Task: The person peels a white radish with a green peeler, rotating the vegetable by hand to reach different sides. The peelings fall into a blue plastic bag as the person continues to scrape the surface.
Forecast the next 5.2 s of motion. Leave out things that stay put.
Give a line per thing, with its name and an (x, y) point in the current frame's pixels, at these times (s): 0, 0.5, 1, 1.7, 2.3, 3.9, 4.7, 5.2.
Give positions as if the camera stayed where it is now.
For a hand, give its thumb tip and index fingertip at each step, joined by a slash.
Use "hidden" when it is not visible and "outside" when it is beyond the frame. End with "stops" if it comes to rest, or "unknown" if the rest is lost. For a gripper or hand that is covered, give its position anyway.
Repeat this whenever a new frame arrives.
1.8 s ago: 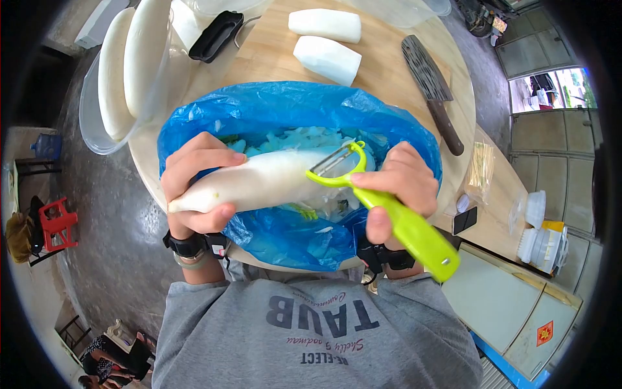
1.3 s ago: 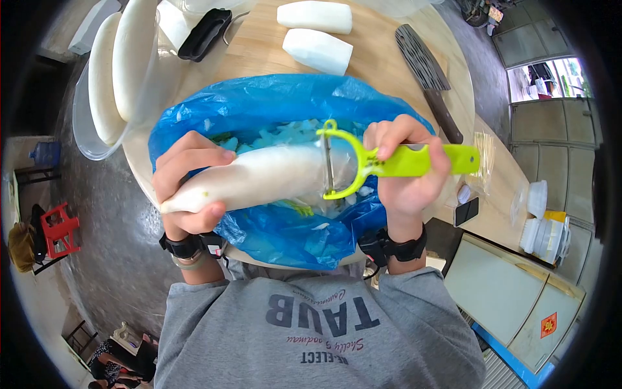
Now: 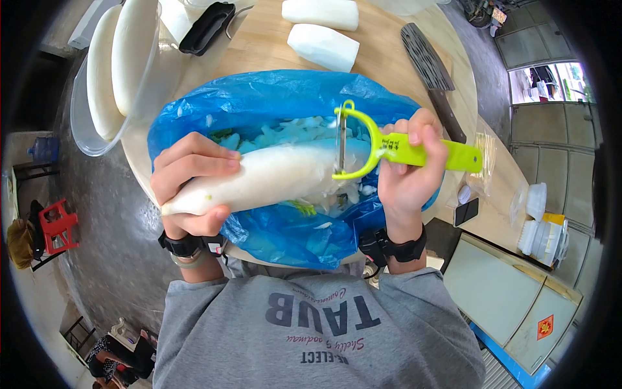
long white radish: (269, 176) (270, 176) (275, 178) (271, 177) (271, 189) stops
green peeler: (405, 150) (391, 173) (419, 169) (416, 159) (409, 167) (411, 173) (415, 155) (414, 146)
left hand: (234, 213)/(231, 163) (234, 215)/(232, 163) (240, 217)/(238, 169) (227, 222)/(225, 177) (224, 240)/(233, 199) (225, 240)/(234, 200) (226, 245)/(234, 205) (226, 244)/(234, 207)
right hand: (427, 126)/(414, 144) (381, 150)/(377, 161) (441, 146)/(416, 161) (464, 158)/(414, 155) (459, 192)/(387, 156) (452, 164)/(397, 167) (428, 133)/(407, 148) (415, 124)/(401, 138)

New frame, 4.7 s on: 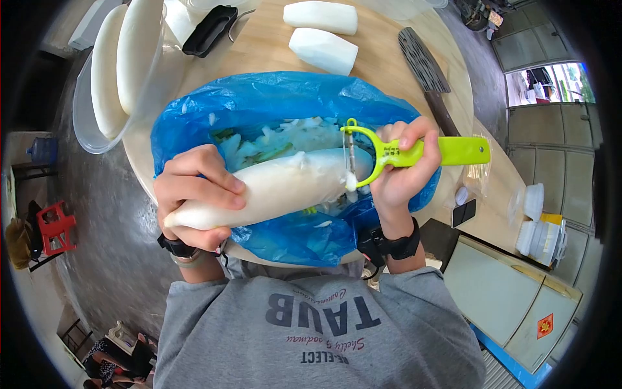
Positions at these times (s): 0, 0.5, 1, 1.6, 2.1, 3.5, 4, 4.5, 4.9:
green peeler: (412, 153) (411, 144) (411, 145) (417, 149) (385, 154) (406, 176) (390, 139) (397, 137) (378, 147)
right hand: (425, 131)/(405, 146) (412, 123)/(398, 137) (412, 124)/(397, 139) (414, 128)/(397, 144) (375, 133)/(367, 148) (410, 158)/(390, 162) (378, 126)/(370, 133) (386, 120)/(376, 133) (369, 125)/(358, 141)

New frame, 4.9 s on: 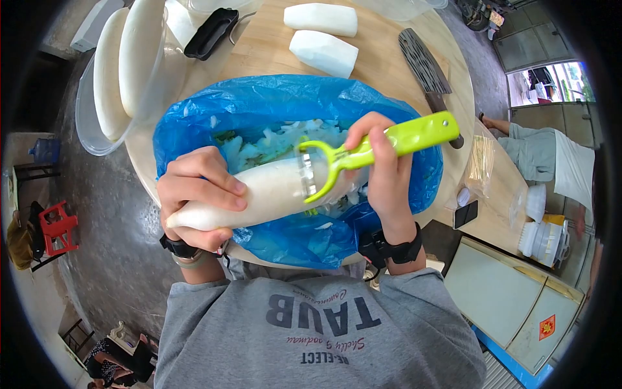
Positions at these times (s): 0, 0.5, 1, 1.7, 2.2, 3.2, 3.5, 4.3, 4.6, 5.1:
long white radish: (274, 191) (270, 177) stops
green peeler: (376, 149) (392, 194) (391, 201) (396, 198) (374, 211) (402, 187) (378, 195) (392, 186) (403, 186) (401, 165)
left hand: (230, 240)/(239, 203) (227, 214)/(233, 170) unknown
right hand: (367, 127)/(356, 143) (392, 192)/(367, 176) (379, 188)/(367, 181) (389, 187)/(375, 178) (359, 203)/(349, 198) (401, 177)/(378, 178) (371, 188)/(352, 188) (383, 172)/(364, 175) (409, 178)/(379, 180) (403, 150)/(383, 156)

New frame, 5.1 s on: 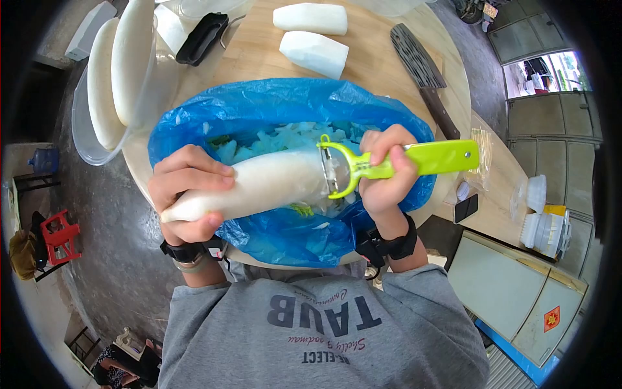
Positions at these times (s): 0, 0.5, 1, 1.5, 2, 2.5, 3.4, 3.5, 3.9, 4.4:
green peeler: (395, 163) (378, 183) (380, 190) (392, 179) (390, 169) (379, 183) (386, 170) (391, 163) (376, 173) (391, 164)
left hand: (221, 219)/(226, 178) (225, 226)/(228, 185) (226, 229)/(230, 188) (227, 232)/(230, 191) (225, 228)/(228, 187) (225, 227)/(229, 186) (228, 231)/(231, 190) stops
right hand: (395, 149)/(375, 155) (370, 175)/(352, 179) (374, 178)/(352, 183) (396, 168)/(374, 179) (380, 158)/(363, 167) (370, 174)/(354, 181) (378, 157)/(356, 166) (398, 153)/(366, 159) (372, 197)/(345, 172) (416, 163)/(368, 157)

